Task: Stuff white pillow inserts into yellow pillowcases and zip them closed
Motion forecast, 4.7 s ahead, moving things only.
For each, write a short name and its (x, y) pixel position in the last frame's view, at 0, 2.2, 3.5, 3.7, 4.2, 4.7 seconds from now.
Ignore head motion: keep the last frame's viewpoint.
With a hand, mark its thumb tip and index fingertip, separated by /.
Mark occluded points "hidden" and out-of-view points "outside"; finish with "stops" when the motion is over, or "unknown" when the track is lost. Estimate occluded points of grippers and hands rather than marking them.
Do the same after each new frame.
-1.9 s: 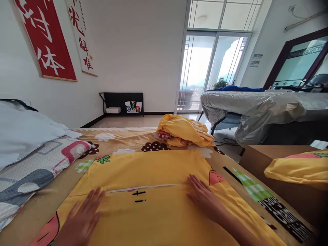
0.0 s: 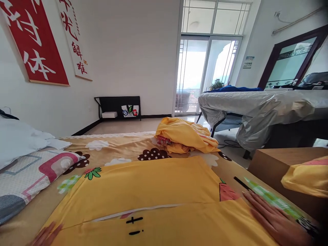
yellow pillowcase with carrot and rabbit print: (151, 208) (148, 201) (152, 202) (153, 203) (145, 230) (145, 230)
white pillow insert with dark side band: (20, 141) (20, 141) (20, 141) (20, 141) (43, 152) (103, 180)

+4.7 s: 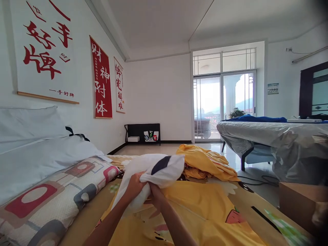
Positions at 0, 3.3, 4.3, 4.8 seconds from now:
yellow pillowcase with carrot and rabbit print: (184, 215) (184, 215) (184, 215) (146, 234)
white pillow insert with dark side band: (149, 176) (210, 220) (224, 220) (220, 193)
left hand: (149, 181)/(153, 181) outside unknown
right hand: (149, 179)/(143, 183) (191, 209)/(197, 219) outside/(169, 240) (185, 161)/(186, 164)

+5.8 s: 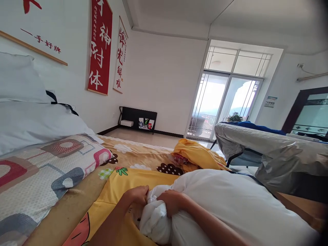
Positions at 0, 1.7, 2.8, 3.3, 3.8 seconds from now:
yellow pillowcase with carrot and rabbit print: (120, 205) (120, 222) (125, 222) (138, 229) (143, 225)
white pillow insert with dark side band: (231, 208) (219, 212) (230, 229) (233, 213) outside
left hand: (145, 206)/(148, 198) (143, 188)/(145, 188) (144, 204)/(149, 202) outside (172, 237)/outside
right hand: (167, 217)/(159, 210) (163, 207)/(154, 193) (173, 240)/(164, 217) (159, 205)/(159, 205) outside

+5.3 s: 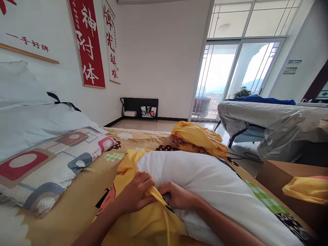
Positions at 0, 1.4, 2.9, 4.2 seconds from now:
yellow pillowcase with carrot and rabbit print: (138, 212) (125, 205) (125, 212) (112, 209)
white pillow insert with dark side band: (210, 191) (198, 189) (192, 187) (187, 182)
left hand: (158, 198)/(155, 190) (145, 237)/(149, 230) (110, 216)/(115, 210) (135, 226)/(128, 221)
right hand: (157, 198)/(161, 200) (190, 217)/(169, 206) (173, 213)/(167, 223) (137, 216)/(135, 212)

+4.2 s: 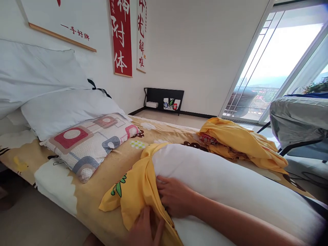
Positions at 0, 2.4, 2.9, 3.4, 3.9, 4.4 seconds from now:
yellow pillowcase with carrot and rabbit print: (138, 195) (177, 195) (146, 205) (147, 191) (140, 185) (142, 187)
white pillow insert with dark side band: (231, 195) (271, 219) (247, 223) (237, 212) (257, 221) (274, 235)
left hand: (160, 219)/(153, 211) (156, 156)/(152, 154) (130, 193)/(122, 194) (167, 158)/(167, 151) (156, 155)/(157, 154) (165, 153)/(163, 154)
right hand: (163, 211)/(161, 206) outside outside (197, 177)/(200, 167) (208, 195)/(190, 178) (199, 205)/(185, 188)

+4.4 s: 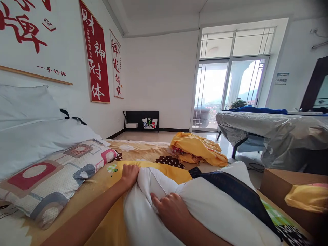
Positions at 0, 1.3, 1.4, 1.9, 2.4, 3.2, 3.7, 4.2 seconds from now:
yellow pillowcase with carrot and rabbit print: (115, 208) (139, 169) (137, 166) (137, 167) (144, 173) (150, 179) (148, 184) (148, 188)
white pillow insert with dark side band: (202, 208) (208, 189) (208, 187) (200, 198) (203, 195) (210, 190) (218, 189) (222, 191)
left hand: (136, 170)/(135, 172) (166, 169)/(167, 168) (163, 171)/(163, 171) (173, 161)/(173, 162) (181, 178)/(182, 178) (113, 176)/(113, 171) (98, 142)/(95, 143) (120, 168)/(119, 157)

